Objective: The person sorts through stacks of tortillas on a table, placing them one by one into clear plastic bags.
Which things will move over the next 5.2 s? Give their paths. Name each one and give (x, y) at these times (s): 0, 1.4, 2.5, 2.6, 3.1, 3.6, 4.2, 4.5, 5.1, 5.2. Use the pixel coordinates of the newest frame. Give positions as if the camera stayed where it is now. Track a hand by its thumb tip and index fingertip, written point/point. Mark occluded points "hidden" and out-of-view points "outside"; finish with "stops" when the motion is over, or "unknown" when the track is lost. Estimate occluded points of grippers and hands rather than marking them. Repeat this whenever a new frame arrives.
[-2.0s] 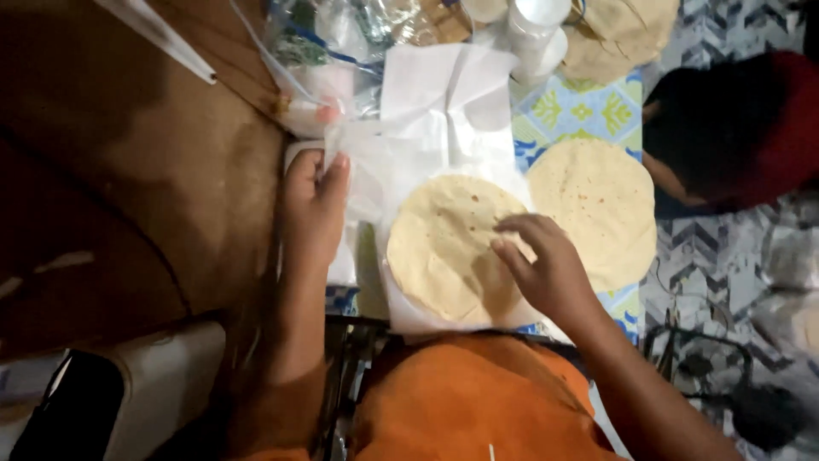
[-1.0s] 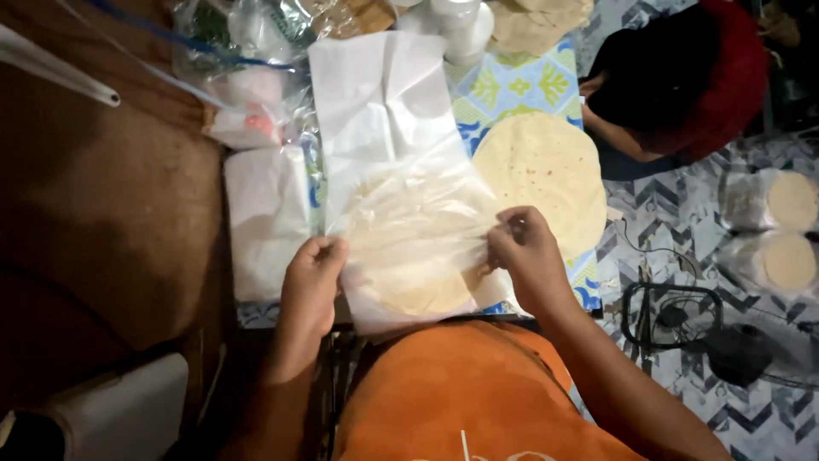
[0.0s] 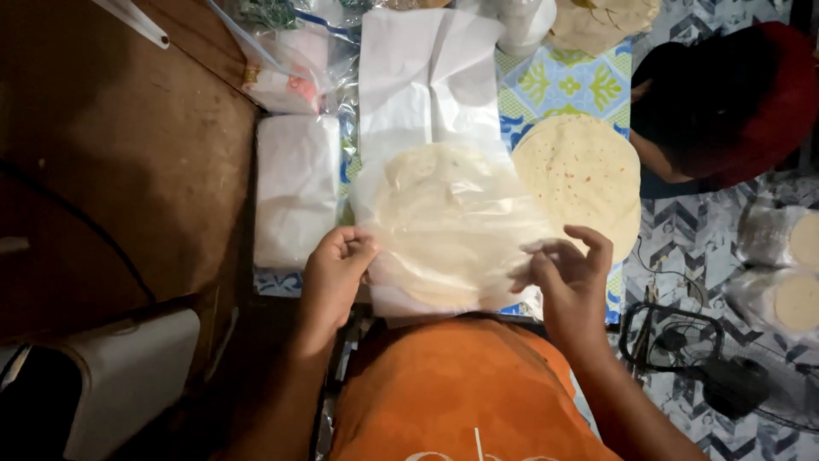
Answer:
clear plastic sheet: (445, 224) (467, 223) (438, 227) (439, 227) (434, 226) (444, 230) stops
clear plastic sheet: hidden hidden hidden hidden hidden (583, 295) (567, 276) (553, 286) (566, 268) (569, 263)
round pale tortilla: (576, 186) (576, 186) (576, 186) (576, 186) (576, 186) (576, 186) (595, 174) (586, 193) (596, 182) (599, 179)
left hand: (373, 243)/(368, 238) (435, 211)/(420, 141) (372, 265)/(364, 239) (371, 265)/(360, 240) (375, 265)/(363, 263) (473, 244)/(470, 212) (509, 275)/(502, 209) (508, 274)/(501, 209) (508, 253)/(502, 209) (530, 244)/(528, 209)
right hand: (534, 262)/(564, 229) (599, 172)/(560, 175) (512, 249)/(507, 231) (503, 248)/(506, 230) (450, 249)/(440, 207) (586, 247)/(596, 233) (594, 197)/(593, 200) (535, 237)/(554, 207) (589, 203)/(586, 203) (602, 203)/(601, 200)

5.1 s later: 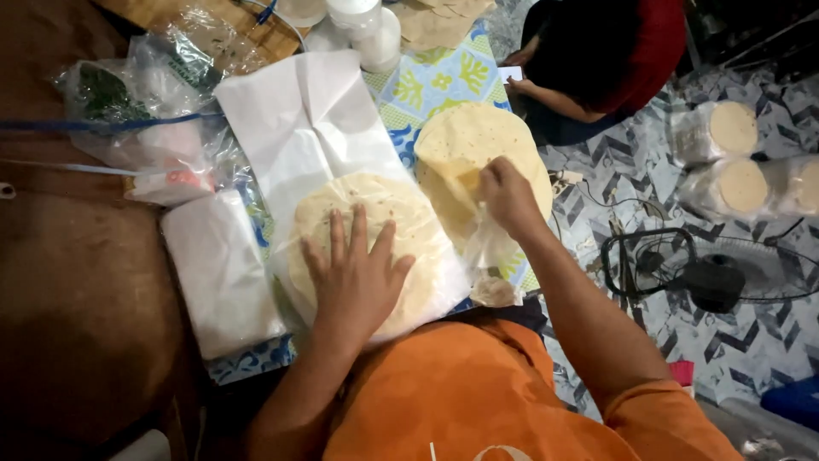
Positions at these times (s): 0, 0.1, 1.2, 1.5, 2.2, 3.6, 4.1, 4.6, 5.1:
clear plastic sheet: (490, 243) (491, 237) (566, 208) (570, 264) (458, 275) (371, 245) (367, 262) (360, 264) (362, 253)
round pale tortilla: (480, 156) (481, 153) (500, 154) (470, 162) (348, 262) (358, 262) stops
left hand: (415, 261)/(395, 223) (430, 244)/(417, 213) (370, 210)/(343, 181) (357, 215)/(328, 186) (283, 275)/(287, 267) (295, 271)/(302, 266) (278, 300)/(284, 298) (286, 322)/(276, 312) (368, 272)/(330, 232)
right hand: (482, 178)/(481, 178) (492, 173)/(492, 170) (559, 112)/(554, 92) (502, 174)/(484, 128) (393, 231)/(383, 210) (451, 173)/(411, 190) (406, 234)/(404, 209) (419, 257)/(387, 228) (413, 256)/(388, 219)

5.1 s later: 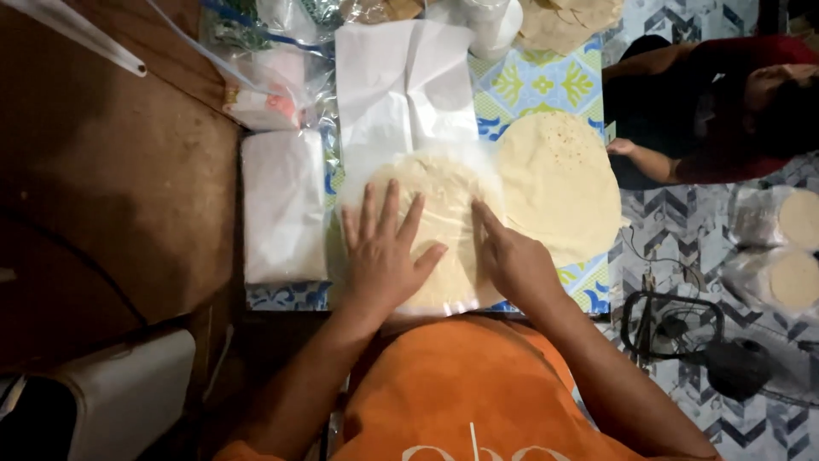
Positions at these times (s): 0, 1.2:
left hand: (444, 247)/(422, 197) (497, 263)/(489, 210)
right hand: (487, 247)/(474, 204) (522, 224)/(525, 219)

